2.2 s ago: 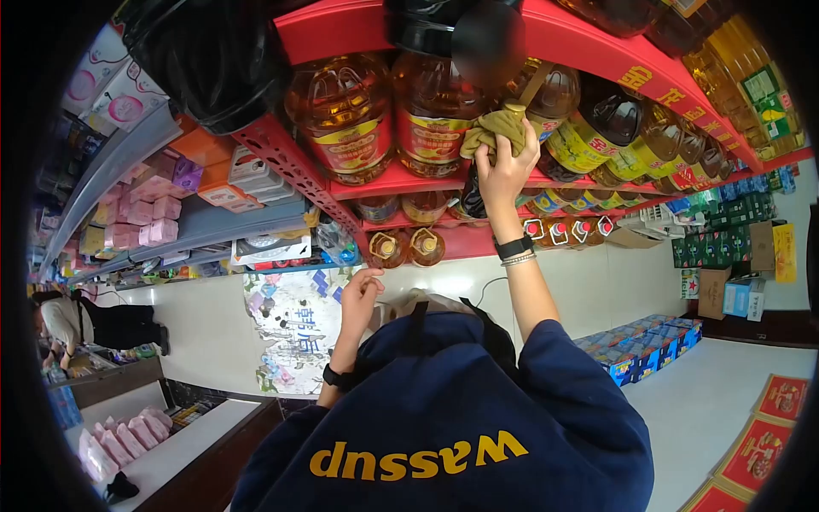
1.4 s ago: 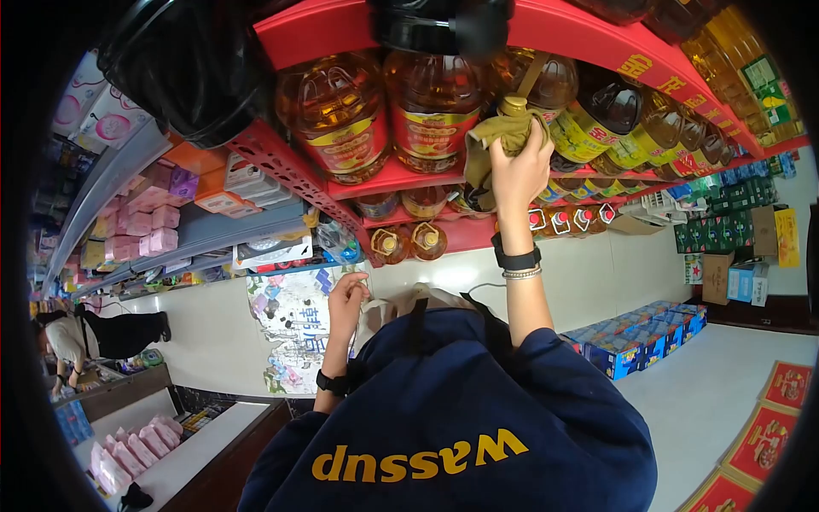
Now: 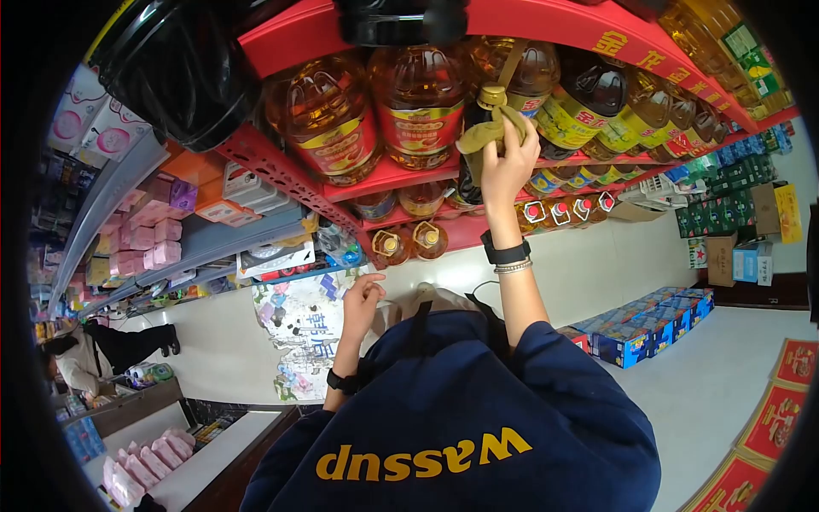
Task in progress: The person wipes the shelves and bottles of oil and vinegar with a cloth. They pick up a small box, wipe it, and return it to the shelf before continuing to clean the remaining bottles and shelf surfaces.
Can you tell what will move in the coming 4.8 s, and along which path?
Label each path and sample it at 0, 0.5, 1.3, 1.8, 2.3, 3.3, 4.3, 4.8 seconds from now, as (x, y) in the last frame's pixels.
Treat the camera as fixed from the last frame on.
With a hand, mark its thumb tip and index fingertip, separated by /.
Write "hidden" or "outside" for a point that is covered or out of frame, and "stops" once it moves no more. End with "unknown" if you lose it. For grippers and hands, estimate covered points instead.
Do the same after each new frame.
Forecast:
olive-green cloth: (484, 138) (490, 145) (487, 143) (481, 139) (479, 177) (587, 87) (596, 92) (602, 109)
left hand: (374, 288)/(383, 277) (370, 288)/(378, 274) (376, 291)/(384, 279) (377, 295)/(385, 282) (382, 301)/(388, 289) (419, 270)/(425, 256) (486, 262)/(491, 249) (492, 256)/(498, 243)
right hand: (493, 139)/(503, 118) (490, 144)/(517, 124) (498, 139)/(521, 115) (494, 122)/(514, 103) (467, 178)/(511, 168) (590, 67)/(635, 67) (603, 74)/(624, 59) (608, 99)/(629, 90)

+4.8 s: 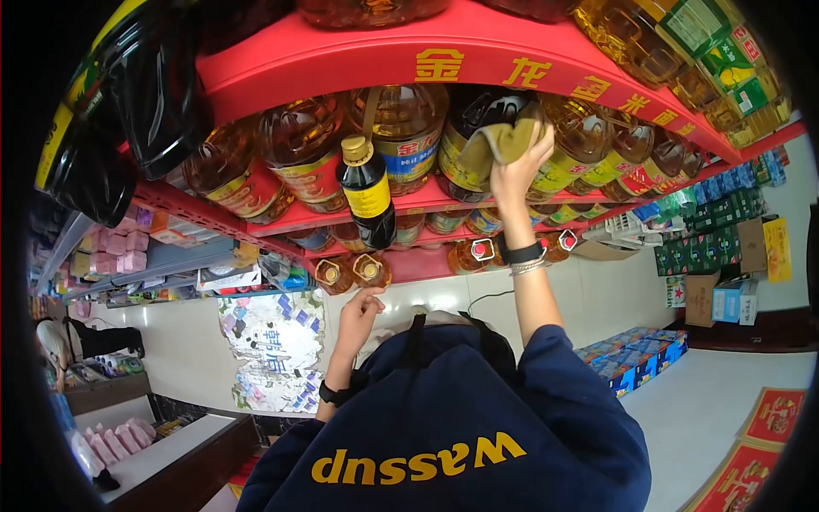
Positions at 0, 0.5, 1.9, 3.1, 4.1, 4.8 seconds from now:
olive-green cloth: (496, 145) (519, 106) (511, 158) (496, 197) (591, 137) (599, 135)
left hand: (373, 304)/(382, 292) (382, 295)/(391, 284) (379, 306)/(388, 293) (414, 293)/(419, 279) (427, 300)/(435, 288) (410, 306)/(419, 296)
right hand: (505, 132)/(535, 118) (525, 68)/(531, 58) (495, 155)/(530, 130) (504, 189)/(495, 185) (572, 142)/(621, 135) (589, 122)/(613, 118)

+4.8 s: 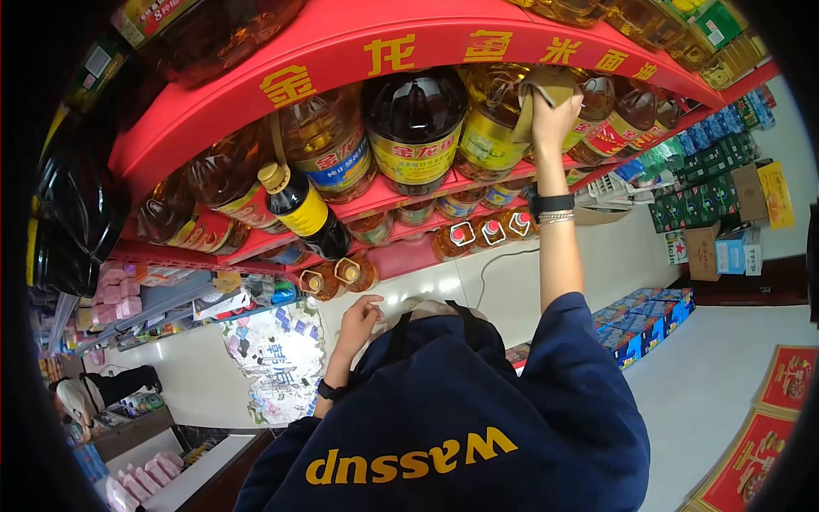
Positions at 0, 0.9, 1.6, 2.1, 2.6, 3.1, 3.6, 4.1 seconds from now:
olive-green cloth: (543, 97) (505, 137) (487, 168) (494, 198) (490, 196) (534, 178) (526, 176) (528, 182)
left hand: (373, 311)/(381, 300) (377, 311)/(383, 302) (432, 263)/(423, 235) (444, 245)/(452, 237) (421, 252)/(430, 248) (476, 235)/(483, 231) (507, 232)/(512, 227) (520, 228)/(524, 221)
right hand: (528, 84)/(557, 75) (495, 124)/(563, 115) (458, 164)/(523, 167) (508, 189)/(522, 189) (511, 173)/(517, 173) (532, 189)/(532, 165) (522, 184)/(527, 158) (526, 192)/(529, 160)

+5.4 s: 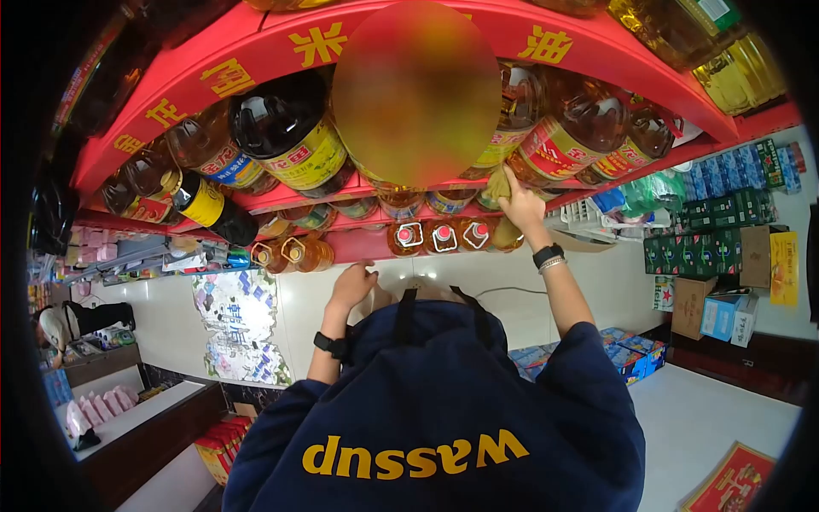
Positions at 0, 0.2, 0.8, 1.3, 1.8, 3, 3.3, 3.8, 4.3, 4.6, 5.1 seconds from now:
olive-green cloth: (496, 188) (488, 187) (475, 206) (409, 227) (409, 220) (351, 203) (419, 197) (506, 191) (591, 194) (584, 192) (452, 195)
left hand: (376, 272)/(370, 262) (359, 299)/(347, 295) (361, 335)/(362, 339) (370, 294)/(368, 288) (355, 313)/(357, 307) (298, 249)/(306, 241) (330, 267)/(338, 264) (347, 268)/(355, 266) (381, 275)/(388, 273) (357, 286)/(364, 285) (299, 284)/(310, 278)
right hand: (500, 199)/(510, 164) (485, 199)/(503, 167) (472, 205)/(501, 175) (411, 231)/(419, 191) (418, 215)/(435, 176) (332, 200)/(358, 198) (408, 189)/(433, 192) (509, 184)/(526, 188) (600, 187)/(616, 188) (592, 188)/(606, 185) (445, 197)/(470, 189)

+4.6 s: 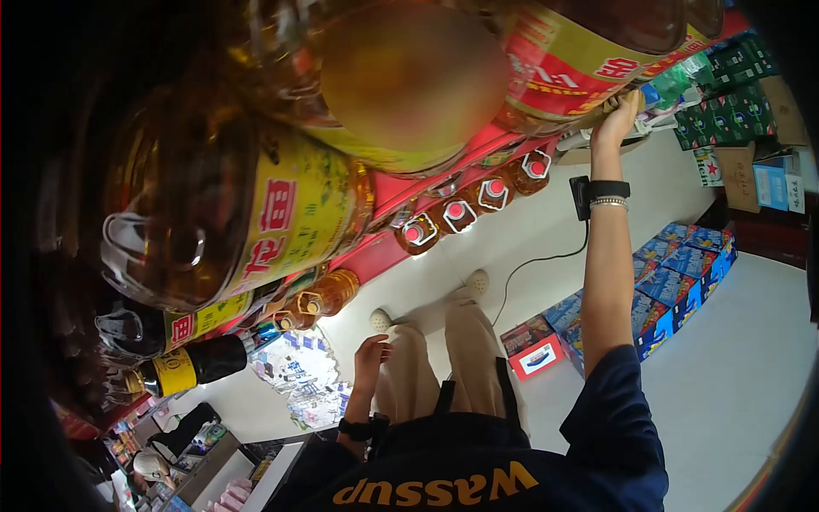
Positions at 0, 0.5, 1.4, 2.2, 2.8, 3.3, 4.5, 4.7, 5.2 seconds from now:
olive-green cloth: (612, 105) (430, 202) (345, 260) (241, 343) (226, 353) (217, 359) (208, 353) (193, 374) (213, 432)
left hand: (379, 345)/(386, 338) (320, 368)/(328, 356) (297, 381)/(302, 373) (249, 402)/(254, 397) (250, 413)/(255, 409) (256, 411)/(261, 408) (247, 406)/(250, 401) (241, 408)/(245, 403) (193, 426)/(201, 416)
right hand: (622, 96)/(635, 85) (421, 212)/(451, 181) (367, 261)/(378, 220) (248, 356)/(239, 329) (257, 349)/(246, 327) (223, 362)/(220, 346) (202, 369)/(206, 358) (198, 389)/(194, 375) (214, 433)/(211, 426)

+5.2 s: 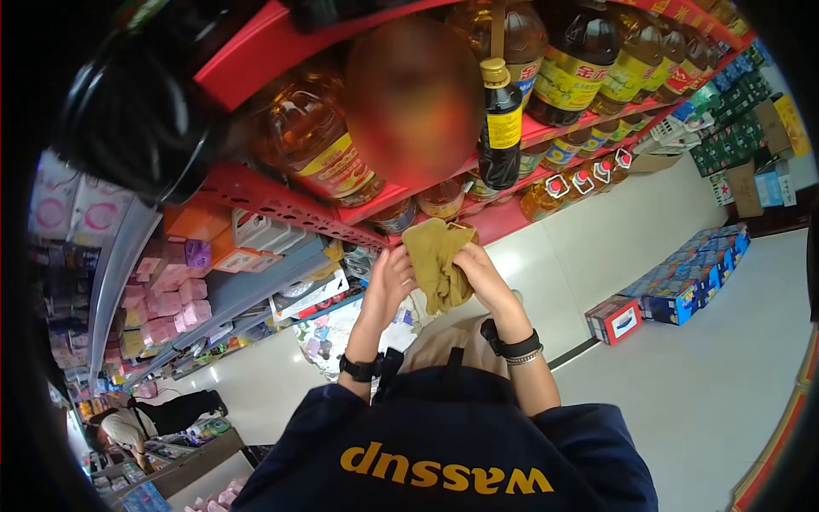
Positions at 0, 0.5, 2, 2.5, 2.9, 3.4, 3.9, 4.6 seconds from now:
olive-green cloth: (439, 260) (530, 128) (138, 63) (191, 181) (60, 216) (221, 184) (111, 184) (202, 124)
left hand: (396, 251)/(414, 243) (408, 295)/(416, 283) (353, 312)/(362, 298) (338, 315)/(347, 304) (346, 314)/(352, 301) (341, 315)/(348, 301) (339, 316)/(345, 304) (300, 289)/(297, 269)
right hand: (450, 254)/(438, 251) (508, 158)/(518, 136) (165, 187)/(144, 48) (212, 223)/(182, 199) (109, 269)/(45, 234) (213, 235)/(198, 224) unknown

